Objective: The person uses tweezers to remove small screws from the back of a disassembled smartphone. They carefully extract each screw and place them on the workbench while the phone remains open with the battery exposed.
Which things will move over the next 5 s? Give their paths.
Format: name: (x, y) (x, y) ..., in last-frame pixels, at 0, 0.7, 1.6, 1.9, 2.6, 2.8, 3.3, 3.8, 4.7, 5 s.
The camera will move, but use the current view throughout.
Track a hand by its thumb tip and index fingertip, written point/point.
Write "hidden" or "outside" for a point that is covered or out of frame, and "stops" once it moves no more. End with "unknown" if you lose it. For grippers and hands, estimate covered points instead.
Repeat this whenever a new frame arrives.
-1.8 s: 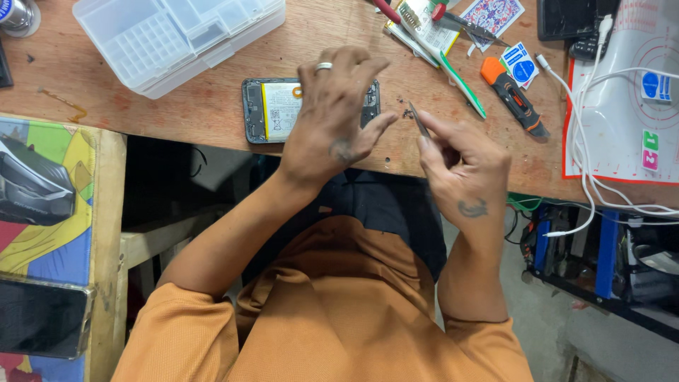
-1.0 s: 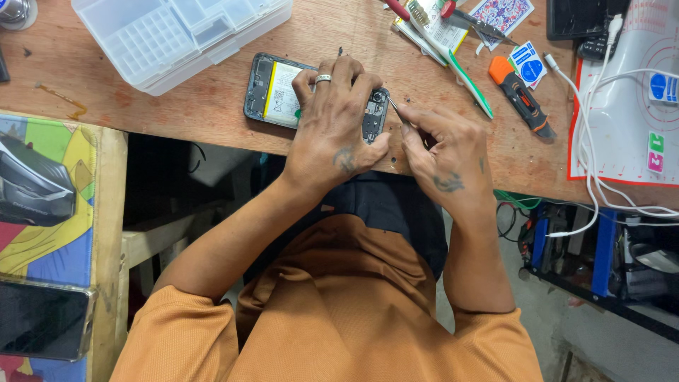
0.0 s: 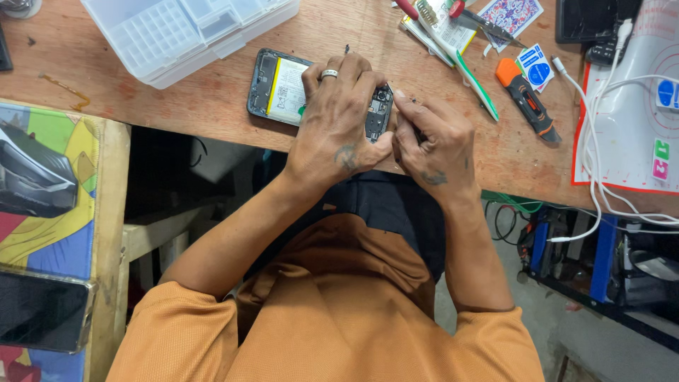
metal tweezers: (403, 111) (429, 117) (437, 113) (437, 111) (483, 102) (456, 116) (406, 142) (404, 145) (406, 138) (410, 145)
left hand: (392, 137)/(380, 81) (404, 89)/(399, 87) (384, 75)/(389, 72) (406, 49)/(386, 61) (421, 141)/(430, 86) (404, 141)/(400, 71) (381, 147)/(366, 93) (374, 147)/(366, 106) (376, 147)/(364, 104) (387, 136)/(385, 106)
right hand: (400, 115)/(398, 93) (428, 125)/(431, 98) (425, 123)/(432, 99) (425, 122)/(435, 98) (468, 114)/(478, 90) (448, 124)/(454, 98) (405, 151)/(396, 123) (404, 155)/(390, 126) (400, 146)/(396, 115) (405, 150)/(402, 123)

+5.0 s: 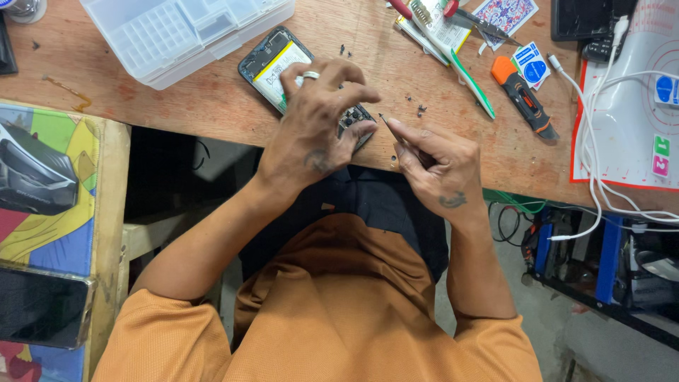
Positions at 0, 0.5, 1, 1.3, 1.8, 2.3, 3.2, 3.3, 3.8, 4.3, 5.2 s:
opened smartphone with exposed battery: (307, 91) (307, 91) (311, 93) (321, 95) (342, 87) stops
metal tweezers: (403, 140) (455, 148) (420, 126) (407, 121) (411, 156) (409, 156) (420, 156) (422, 158) (423, 159) (420, 157) (408, 155)
left hand: (380, 132)/(377, 102) (412, 105)/(383, 109) (372, 150)/(329, 75) (364, 157)/(338, 89) (380, 157)/(380, 99) (385, 155)/(382, 114) (386, 133)/(388, 134) (382, 132)/(385, 136) (386, 139)/(411, 112) (401, 125)/(402, 111) (378, 127)/(400, 105)
right hand: (399, 146)/(395, 118) (452, 159)/(454, 131) (421, 138)/(423, 110) (407, 132)/(407, 106) (411, 162)/(406, 137) (410, 166)/(401, 139) (420, 165)/(419, 138) (422, 167)/(420, 139) (424, 170)/(424, 141) (421, 168)/(421, 140) (409, 166)/(402, 134)

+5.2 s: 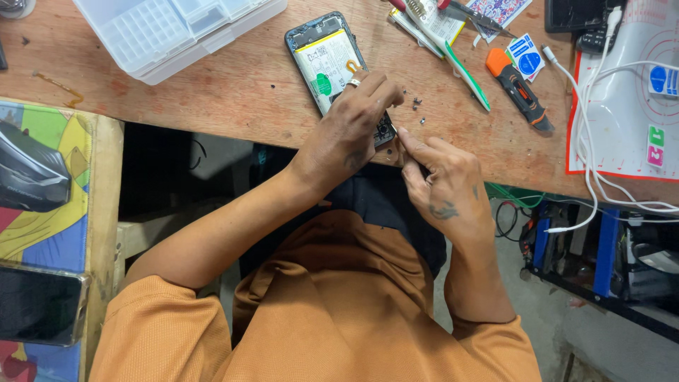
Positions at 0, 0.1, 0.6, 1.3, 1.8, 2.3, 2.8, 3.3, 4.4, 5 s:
opened smartphone with exposed battery: (341, 83) (341, 82) (343, 82) (340, 85) (340, 85) (340, 85) (340, 85) (336, 80) (330, 76) (327, 73)
metal tweezers: (406, 149) (407, 147) (414, 143) (416, 139) (419, 136) (428, 124) (463, 114) (419, 124) (385, 144) (382, 144)
left hand: (376, 121)/(398, 97) (372, 121)/(401, 95) (374, 121)/(400, 95) (386, 118)/(391, 115) (390, 117)/(387, 99) (392, 65)/(379, 73) (414, 106)/(440, 94) (382, 147)/(383, 85) (374, 146)/(365, 79) (370, 142)/(360, 71)
right hand: (407, 160)/(400, 127) (407, 159)/(400, 127) (407, 150)/(407, 123) (416, 148)/(416, 121) (418, 145)/(419, 119) (426, 136)/(430, 110) (458, 131)/(469, 103) (418, 140)/(424, 110) (381, 153)/(375, 127) (376, 143)/(374, 114)

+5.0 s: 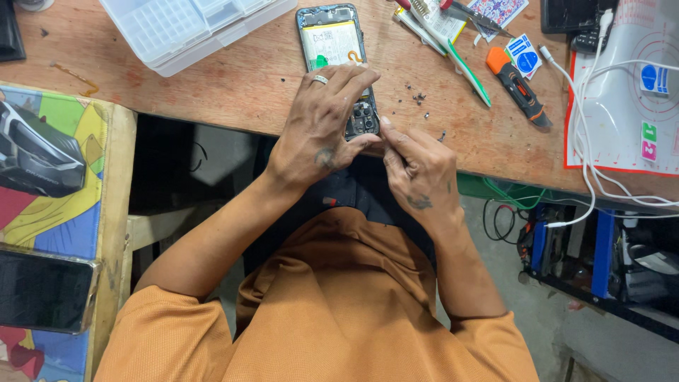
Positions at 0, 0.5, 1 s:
metal tweezers: (392, 145) (403, 140) (455, 150)
left hand: (380, 144)/(371, 73) (384, 121)/(387, 98) (417, 75)/(401, 83)
right hand: (385, 144)/(384, 116) (400, 149)/(401, 121) (455, 163)/(460, 135)

